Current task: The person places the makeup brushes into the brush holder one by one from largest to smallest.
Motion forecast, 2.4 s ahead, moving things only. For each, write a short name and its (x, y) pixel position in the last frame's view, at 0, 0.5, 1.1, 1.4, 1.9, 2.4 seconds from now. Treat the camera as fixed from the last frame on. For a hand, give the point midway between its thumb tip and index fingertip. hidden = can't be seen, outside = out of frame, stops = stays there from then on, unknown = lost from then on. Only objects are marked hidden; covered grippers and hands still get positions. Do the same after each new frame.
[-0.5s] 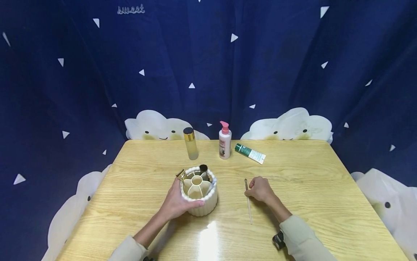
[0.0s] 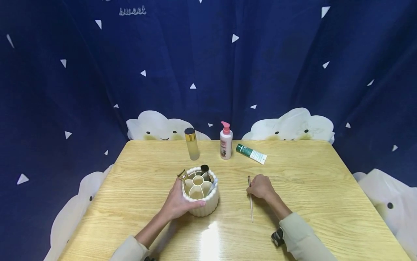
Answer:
thin makeup brush with pale handle: (251, 198) (249, 193) (235, 176) (230, 174) (222, 178) (214, 186)
right hand: (253, 192) (251, 182) (241, 168) (237, 168) (228, 175) (219, 184)

